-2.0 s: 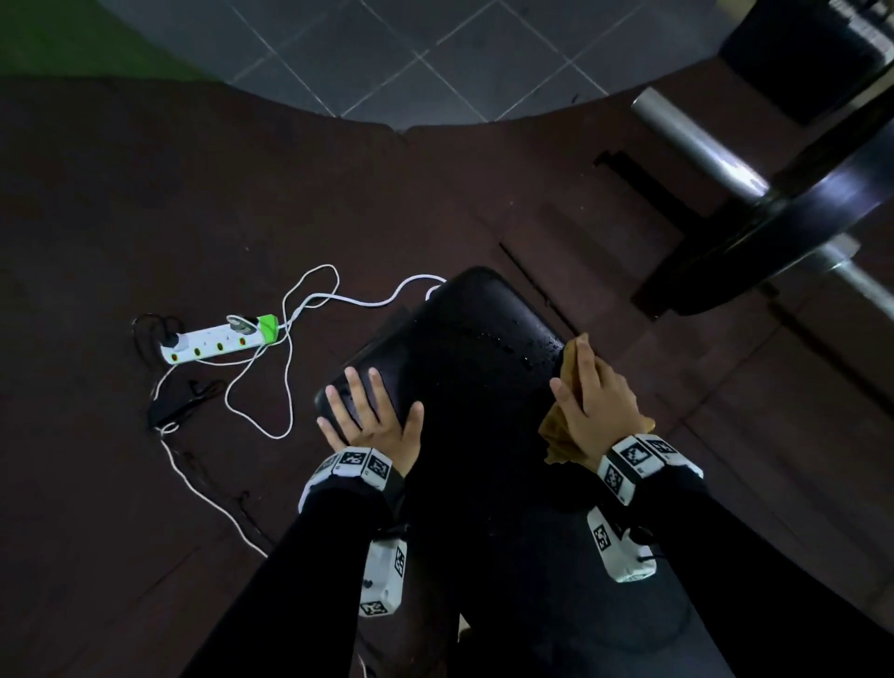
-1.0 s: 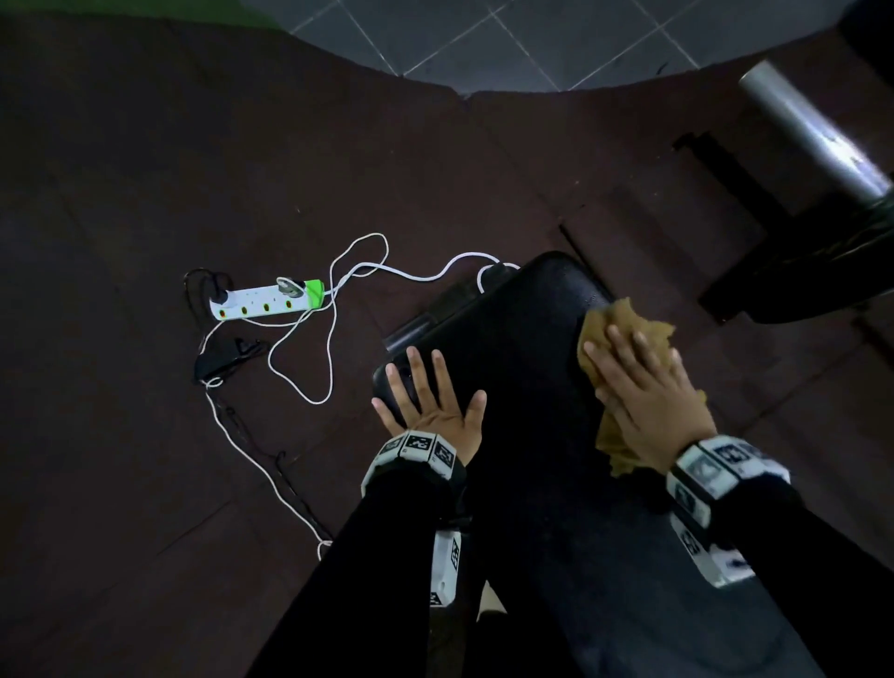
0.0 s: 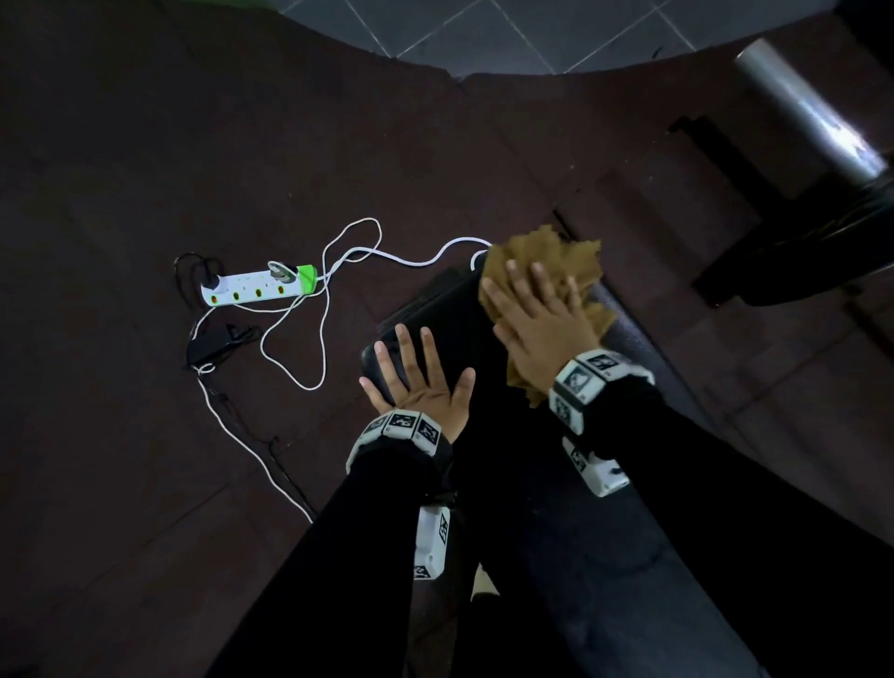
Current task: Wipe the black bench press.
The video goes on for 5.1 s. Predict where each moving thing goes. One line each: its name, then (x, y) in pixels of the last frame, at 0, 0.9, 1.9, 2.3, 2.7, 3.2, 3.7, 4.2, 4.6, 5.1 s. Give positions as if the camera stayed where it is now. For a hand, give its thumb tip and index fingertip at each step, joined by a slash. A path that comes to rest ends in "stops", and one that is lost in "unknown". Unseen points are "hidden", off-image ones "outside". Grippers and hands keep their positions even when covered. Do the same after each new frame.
mustard-brown rag: (542, 296) (502, 303) (421, 349) (434, 441) (513, 558) (457, 473) (404, 337) (543, 246) (596, 273) (688, 383)
left hand: (468, 365)/(422, 329) (531, 331)/(506, 280) (451, 366)/(413, 332) (457, 438)/(391, 432) (538, 558)/(473, 538) (466, 467)/(417, 471) (409, 328)/(361, 327) (554, 241)/(508, 236) (611, 260)/(575, 248) (701, 380)/(666, 360)
right hand: (499, 326)/(488, 279) (631, 410)/(683, 368) (631, 408)/(683, 367) (633, 407)/(686, 366) (629, 405)/(684, 363) (630, 408)/(686, 365) (629, 410)/(683, 368) (646, 412)/(677, 371) (629, 405)/(677, 369) (716, 421)/(737, 391)

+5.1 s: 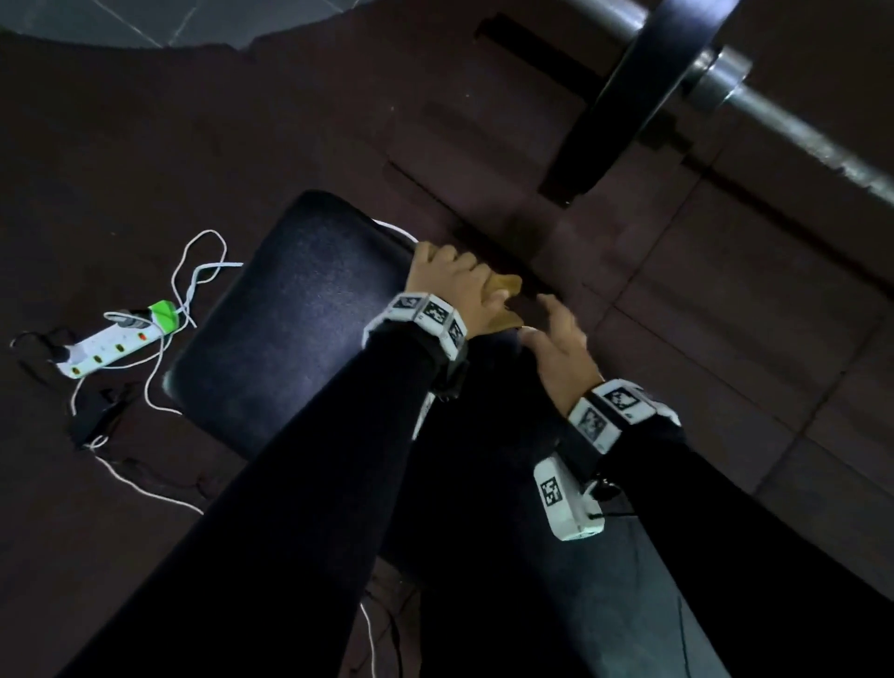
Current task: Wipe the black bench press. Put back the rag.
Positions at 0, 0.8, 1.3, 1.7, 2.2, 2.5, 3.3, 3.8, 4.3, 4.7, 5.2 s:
mustard-brown rag: (497, 298) (535, 356) (609, 386) (769, 532) hidden hidden hidden hidden hidden hidden hidden
left hand: (502, 292)/(476, 282) (454, 387)/(448, 330) (463, 392)/(452, 333) (568, 502)/(552, 435) outside unknown
right hand: (518, 327)/(538, 291) (524, 344)/(526, 312) (619, 398)/(601, 360) (788, 547)/(753, 467) unknown

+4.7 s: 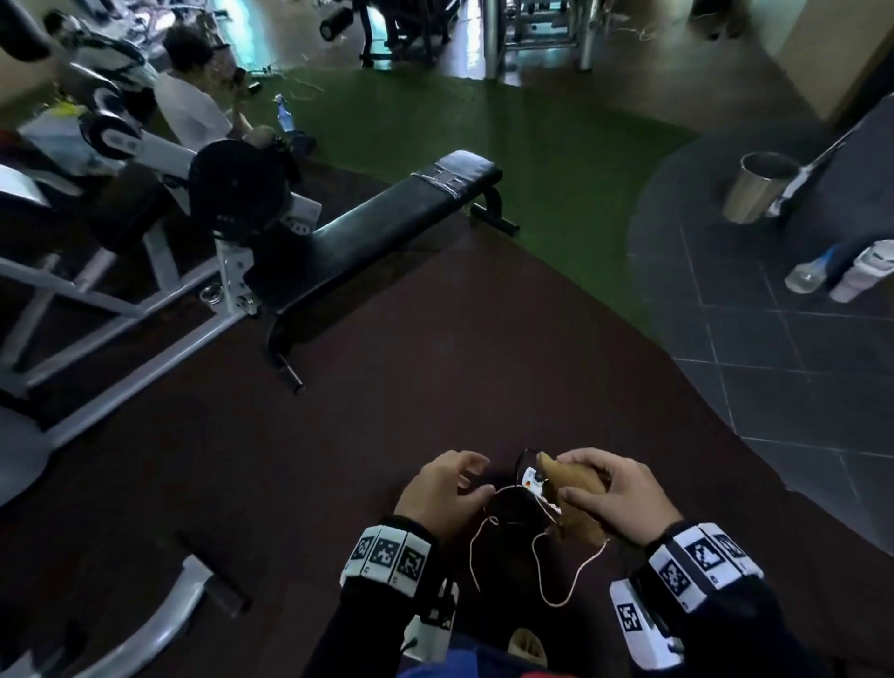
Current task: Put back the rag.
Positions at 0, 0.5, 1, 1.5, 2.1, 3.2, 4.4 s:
mustard-brown rag: (573, 500) (500, 310) (544, 227) (640, 157) (682, 90) (862, 44) outside
left hand: (493, 486)/(492, 462) (445, 299)/(448, 289) (502, 210)/(507, 205) (599, 141)/(605, 139) (654, 85)/(662, 86) (834, 44)/(842, 46) outside
right hand: (561, 497)/(557, 468) (495, 312)/(496, 290) (541, 229)/(544, 212) (639, 157)/(643, 145) (680, 91)/(690, 80) (859, 46)/(872, 34) outside

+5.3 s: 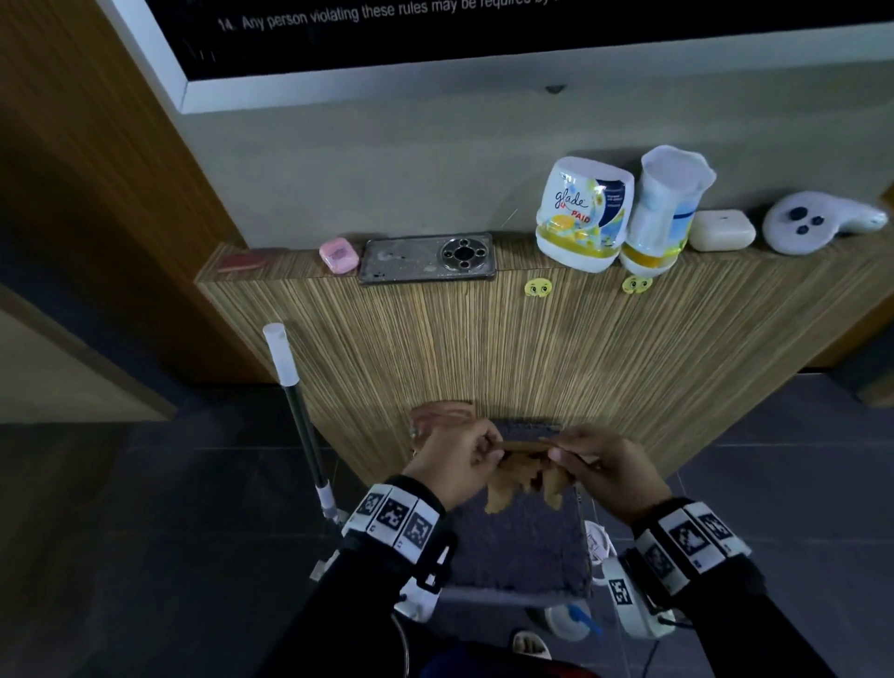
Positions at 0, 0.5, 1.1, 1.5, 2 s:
mustard-brown rag: (524, 472) (545, 457) (540, 495) (524, 479) (518, 521)
left hand: (500, 451)/(500, 449) (496, 434)/(500, 423) (487, 464)/(496, 464) (465, 501)/(491, 485) (469, 559)/(487, 533)
right hand: (553, 455)/(545, 451) (576, 430)/(566, 427) (596, 479)/(580, 470) (577, 495)/(560, 490) (567, 550)/(557, 543)

